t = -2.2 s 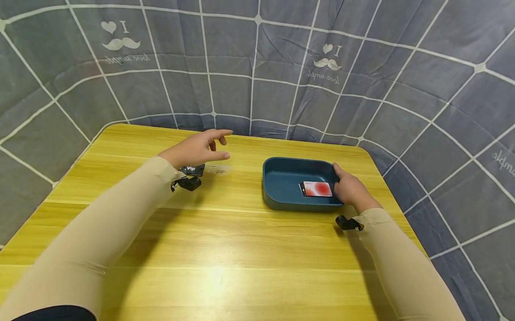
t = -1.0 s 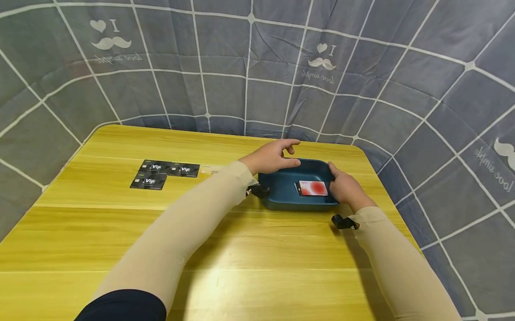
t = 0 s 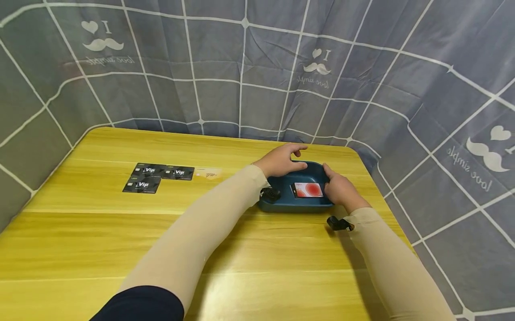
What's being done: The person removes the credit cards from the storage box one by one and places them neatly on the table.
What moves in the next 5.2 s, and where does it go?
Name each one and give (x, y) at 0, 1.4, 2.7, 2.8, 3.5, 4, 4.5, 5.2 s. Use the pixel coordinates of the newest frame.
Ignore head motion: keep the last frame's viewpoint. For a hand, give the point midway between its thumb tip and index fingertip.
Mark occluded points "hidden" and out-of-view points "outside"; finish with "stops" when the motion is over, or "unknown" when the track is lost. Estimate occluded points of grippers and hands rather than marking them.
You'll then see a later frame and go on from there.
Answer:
left hand: (305, 156) (303, 184) (301, 191) (301, 191) (302, 188) stops

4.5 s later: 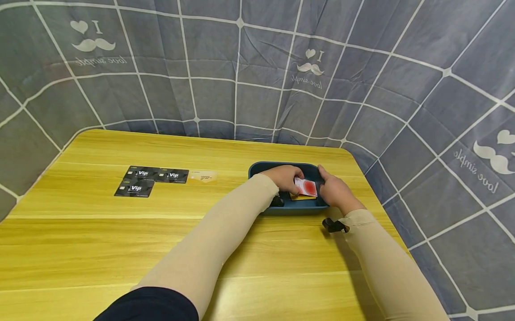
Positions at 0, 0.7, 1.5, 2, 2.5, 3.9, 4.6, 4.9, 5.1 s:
red and white card: (304, 187) (304, 186) (304, 186) (306, 181) (308, 175) (262, 173) (213, 182) (191, 185) (176, 190)
left hand: (299, 187) (299, 186) (299, 185) (301, 181) (301, 174) (251, 171) (200, 181) (178, 184) (164, 188)

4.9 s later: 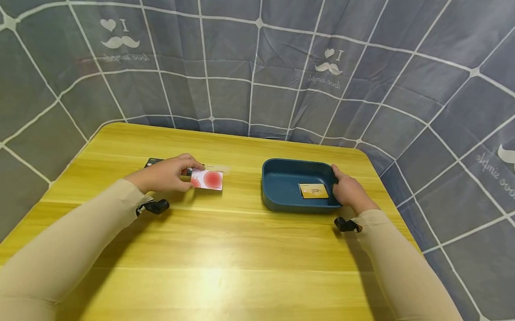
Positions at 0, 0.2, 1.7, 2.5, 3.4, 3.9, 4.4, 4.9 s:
red and white card: (207, 179) (193, 184) (182, 184) (182, 184) (188, 183) stops
left hand: (195, 178) (182, 181) (171, 185) (170, 185) (174, 184) (174, 175) (187, 157) (239, 153)

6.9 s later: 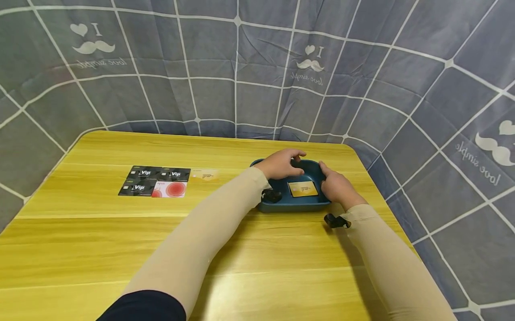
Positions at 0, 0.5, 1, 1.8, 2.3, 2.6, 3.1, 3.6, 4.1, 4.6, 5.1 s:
left hand: (303, 164) (303, 174) (299, 184) (297, 190) stops

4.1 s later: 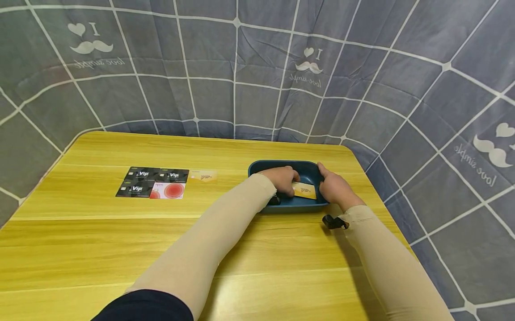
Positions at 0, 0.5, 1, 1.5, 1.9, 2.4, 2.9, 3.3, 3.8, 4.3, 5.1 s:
gold card: (303, 190) (304, 191) (304, 190) (304, 190) (304, 189) (304, 187) (305, 185) (304, 179) (301, 171) (288, 168) (255, 168)
left hand: (294, 188) (294, 188) (294, 188) (294, 187) (295, 186) (295, 185) (296, 183) (295, 177) (291, 168) (277, 165) (242, 168)

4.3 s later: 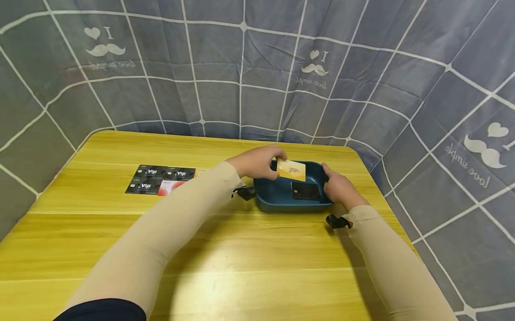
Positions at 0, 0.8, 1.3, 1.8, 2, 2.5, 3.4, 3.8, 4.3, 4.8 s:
gold card: (291, 170) (258, 170) (230, 175) (217, 183) (213, 185) (211, 192) stops
left hand: (280, 167) (245, 169) (218, 174) (205, 182) (202, 184) (199, 191) stops

